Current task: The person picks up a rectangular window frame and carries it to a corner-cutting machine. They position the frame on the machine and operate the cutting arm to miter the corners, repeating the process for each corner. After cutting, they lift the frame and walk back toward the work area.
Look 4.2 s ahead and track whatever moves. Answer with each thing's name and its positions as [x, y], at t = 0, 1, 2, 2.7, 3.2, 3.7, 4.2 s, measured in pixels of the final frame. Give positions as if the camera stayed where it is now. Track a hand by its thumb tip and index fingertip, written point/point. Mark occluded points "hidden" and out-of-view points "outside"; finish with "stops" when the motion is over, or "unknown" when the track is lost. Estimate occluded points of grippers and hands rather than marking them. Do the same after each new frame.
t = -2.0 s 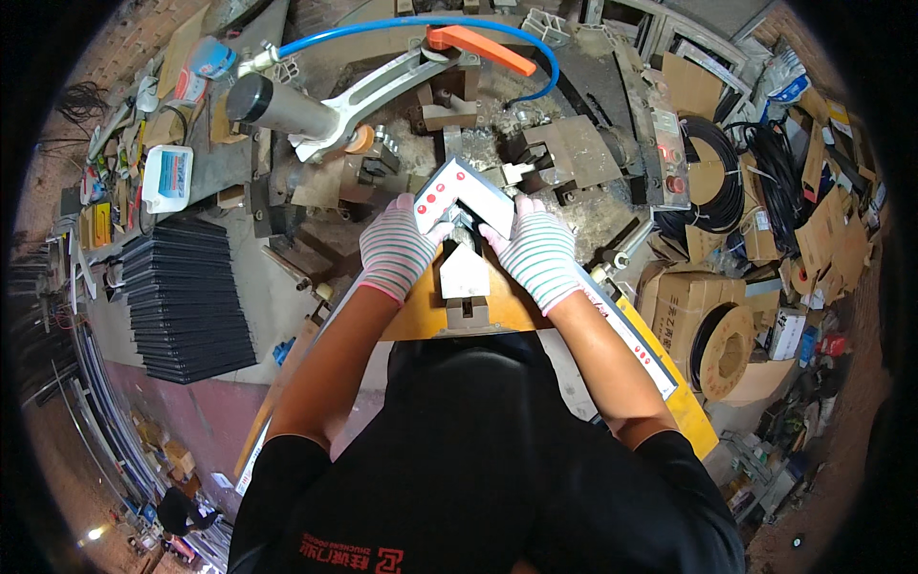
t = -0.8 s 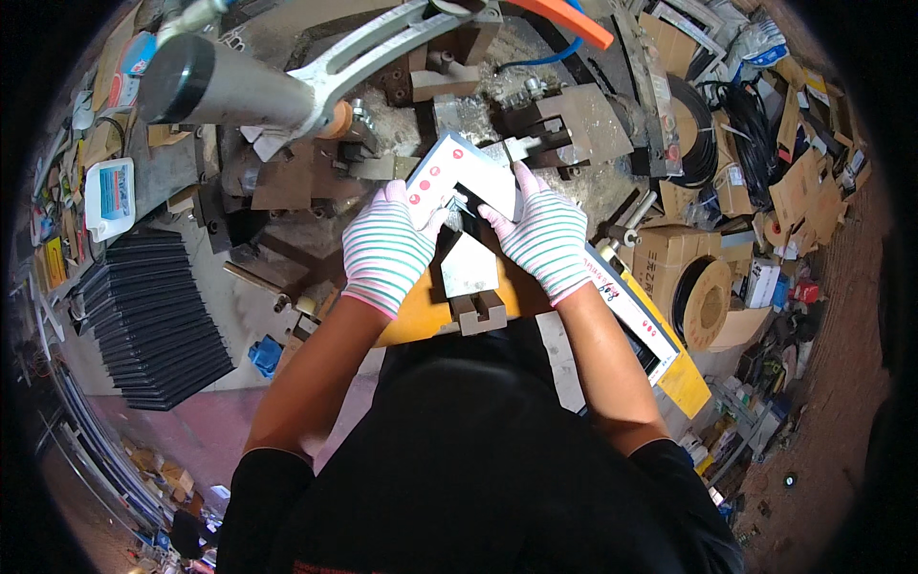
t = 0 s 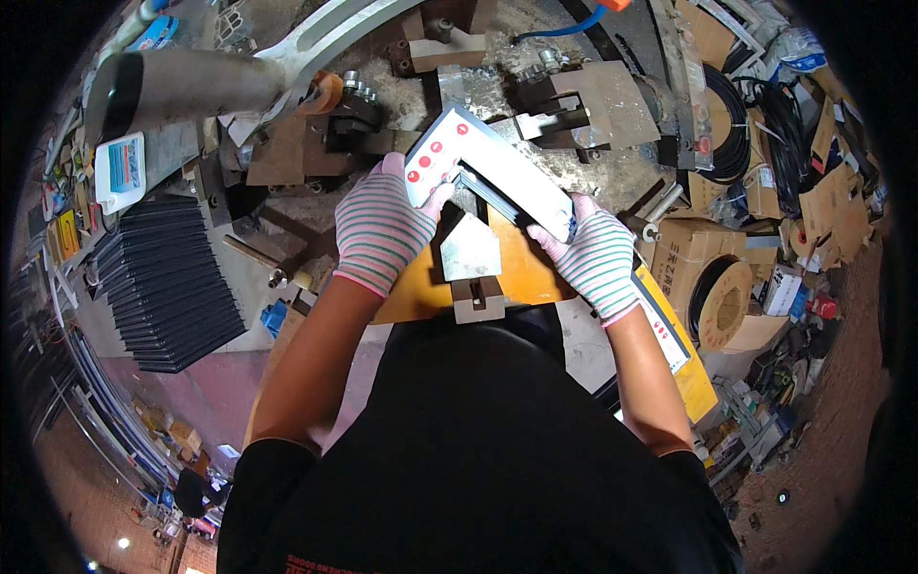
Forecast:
swing arm with pneumatic cylinder: [273, 79] [273, 79] [473, 79] [469, 128] stops
left hand: [442, 195]/[398, 181] [447, 175]/[407, 171] [494, 137]/[446, 74] [403, 236]/[362, 208] [386, 235]/[352, 218] [379, 229]/[342, 214] [380, 227]/[344, 212]
right hand: [530, 234]/[569, 201] [531, 225]/[574, 197] [530, 214]/[569, 190] [549, 241]/[579, 196] stops

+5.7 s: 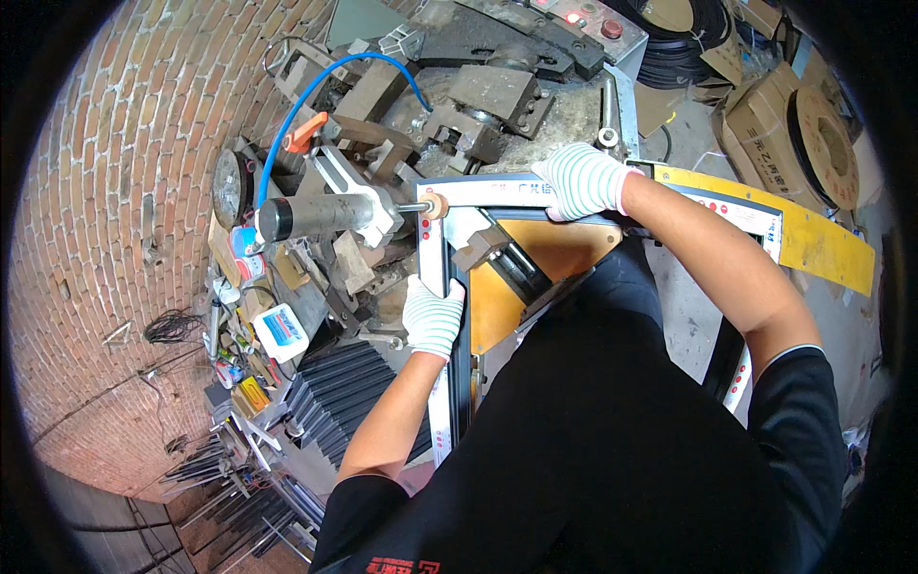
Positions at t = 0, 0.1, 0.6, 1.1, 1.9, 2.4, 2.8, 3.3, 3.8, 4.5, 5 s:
rectangular aluminum window frame: [485, 192] [484, 191] [483, 193] [486, 191] [491, 192] [437, 198] [446, 398] [460, 453] [455, 466] [415, 403] [524, 260]
swing arm with pneumatic cylinder: [351, 208] [351, 208] [351, 208] [351, 208] [361, 209] [303, 241] stops
left hand: [453, 280]/[429, 281] [454, 280]/[429, 281] [454, 280]/[428, 281] [455, 277]/[429, 280] [382, 247]/[369, 236] [300, 353]/[302, 346] [428, 487]/[419, 492] [535, 541]/[539, 555] [528, 547]/[543, 550] [433, 517]/[441, 522] [419, 457]/[410, 467]
right hand: [556, 212]/[549, 179] [556, 212]/[549, 179] [555, 213]/[547, 180] [554, 211]/[549, 178] [550, 209]/[540, 167] [550, 210]/[534, 163] [552, 188]/[540, 142] [544, 138]/[532, 92] [556, 118]/[554, 92] [806, 186]/[822, 176] [867, 273]/[870, 281]

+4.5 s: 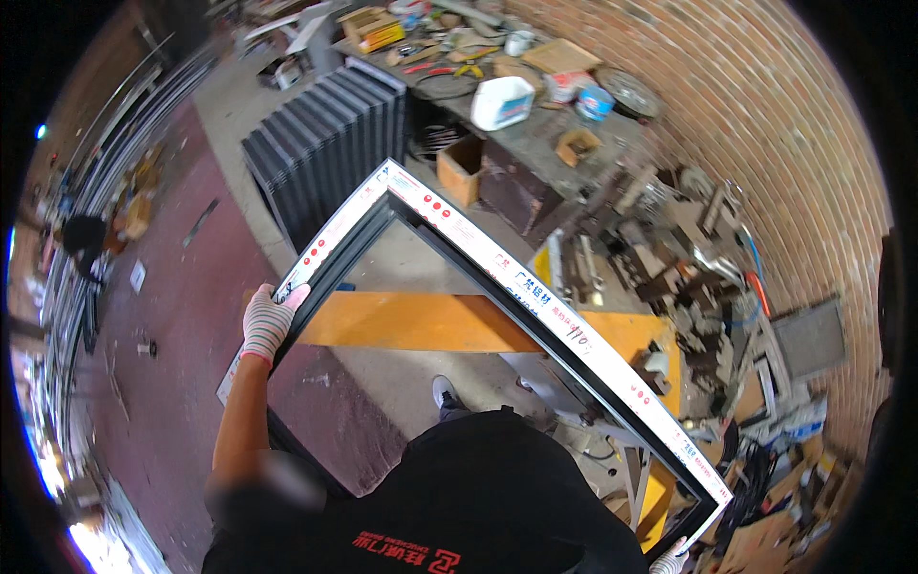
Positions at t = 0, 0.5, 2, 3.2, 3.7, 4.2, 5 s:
rectangular aluminum window frame: [524, 287] [651, 386] [651, 402] [641, 492] [667, 432] [677, 336] [670, 334]
left hand: [305, 291]/[280, 296] [506, 306]/[462, 283] [560, 338]/[560, 283] [490, 327]/[505, 262] [547, 337]/[568, 292] [650, 334]/[643, 309] [652, 339]/[639, 317]
right hand: [682, 538]/[680, 550] outside outside outside outside [674, 358]/[687, 362] [660, 350]/[670, 363]

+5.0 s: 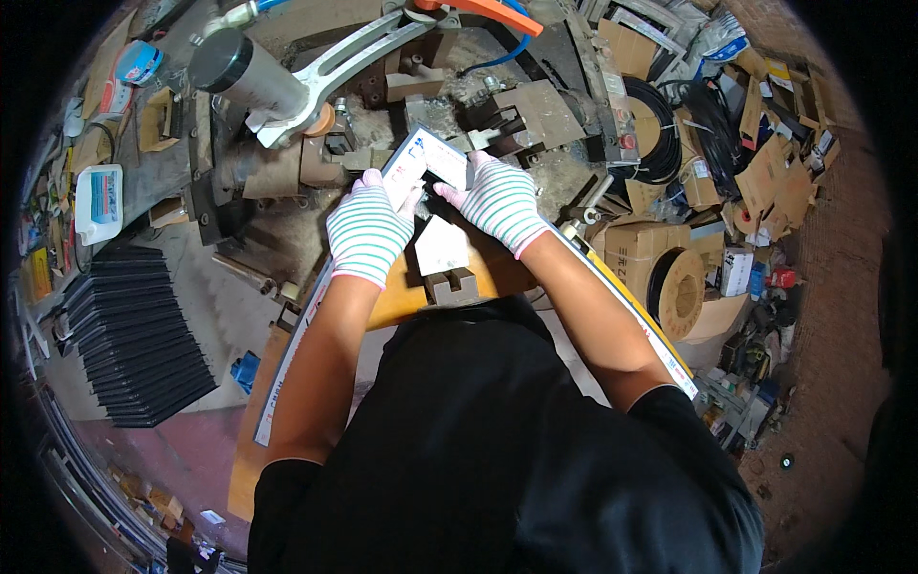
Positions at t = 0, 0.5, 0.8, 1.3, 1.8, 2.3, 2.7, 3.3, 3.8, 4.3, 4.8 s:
rectangular aluminum window frame: [433, 155] [428, 159] [429, 161] [431, 161] [430, 157] [432, 159] [449, 162] [451, 167] [466, 174] [472, 183] [467, 183]
swing arm with pneumatic cylinder: [301, 95] [301, 95] [301, 95] [301, 95] [301, 95] [301, 95] [301, 95] [357, 114] [452, 101] [449, 108] [449, 108]
left hand: [415, 193]/[374, 187] [410, 202]/[372, 196] [409, 204]/[371, 196] [412, 208]/[377, 200] [413, 199]/[375, 194] [416, 198]/[377, 192] [414, 193]/[376, 180] [351, 157]/[340, 101] [448, 138]/[426, 100] [368, 267]/[325, 241] [364, 265]/[326, 253]
right hand: [438, 193]/[476, 177] [435, 193]/[471, 181] [435, 197]/[469, 185] [435, 201]/[475, 174] [439, 197]/[476, 180] [439, 198]/[477, 177] [490, 224]/[512, 175] [487, 221]/[509, 175] [488, 220]/[510, 174] [502, 237]/[526, 208] [504, 239]/[520, 209]

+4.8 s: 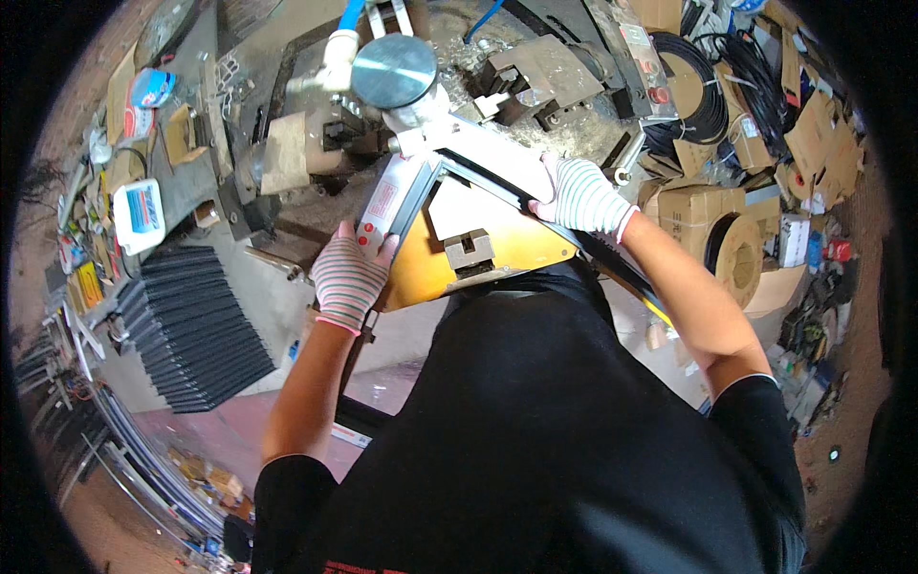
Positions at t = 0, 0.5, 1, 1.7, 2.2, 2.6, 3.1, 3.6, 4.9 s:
swing arm with pneumatic cylinder: [404, 86] [404, 86] [404, 86] [404, 86] [404, 86] [404, 86] [404, 86] [404, 86] [391, 70]
left hand: [392, 243]/[355, 236] [383, 240]/[351, 239] [383, 236]/[354, 237] [388, 233]/[355, 233] [390, 231]/[358, 231] [401, 224]/[363, 227] [407, 224]/[371, 225] [408, 222]/[375, 221] [421, 132]/[310, 124]
right hand: [533, 207]/[549, 174] [528, 206]/[539, 178] [526, 206]/[538, 176] [528, 201]/[537, 177] [528, 202]/[544, 173] [533, 199]/[550, 156] [541, 193]/[561, 156] [550, 192]/[564, 159] [515, 190]/[530, 152]

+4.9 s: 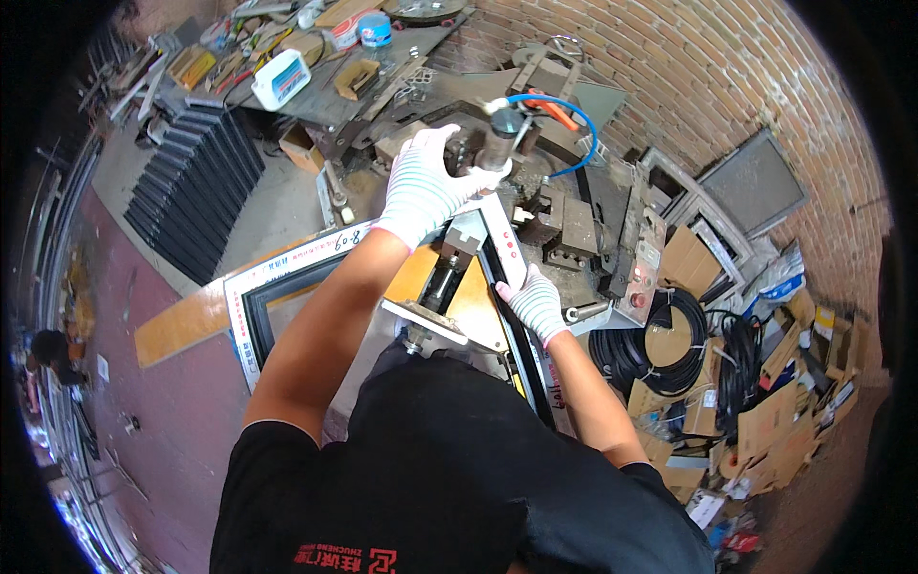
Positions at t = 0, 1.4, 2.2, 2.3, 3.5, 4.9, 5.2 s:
rectangular aluminum window frame: [502, 241] [238, 296] [147, 434] [148, 441] [165, 498] [176, 473] [180, 479]
swing arm with pneumatic cylinder: [502, 143] [473, 119] hidden hidden hidden hidden hidden
left hand: [488, 180]/[448, 131] [310, 434]/[300, 439] [255, 517]/[269, 513] [257, 521]/[271, 518] outside/[268, 572] [214, 540]/[226, 542] [219, 542]/[222, 543]
right hand: [498, 287]/[525, 276] [527, 262]/[543, 259] [304, 320]/[324, 320] [290, 321]/[311, 322] [138, 404]/[154, 404] [167, 394]/[181, 390] [176, 398]/[185, 391]

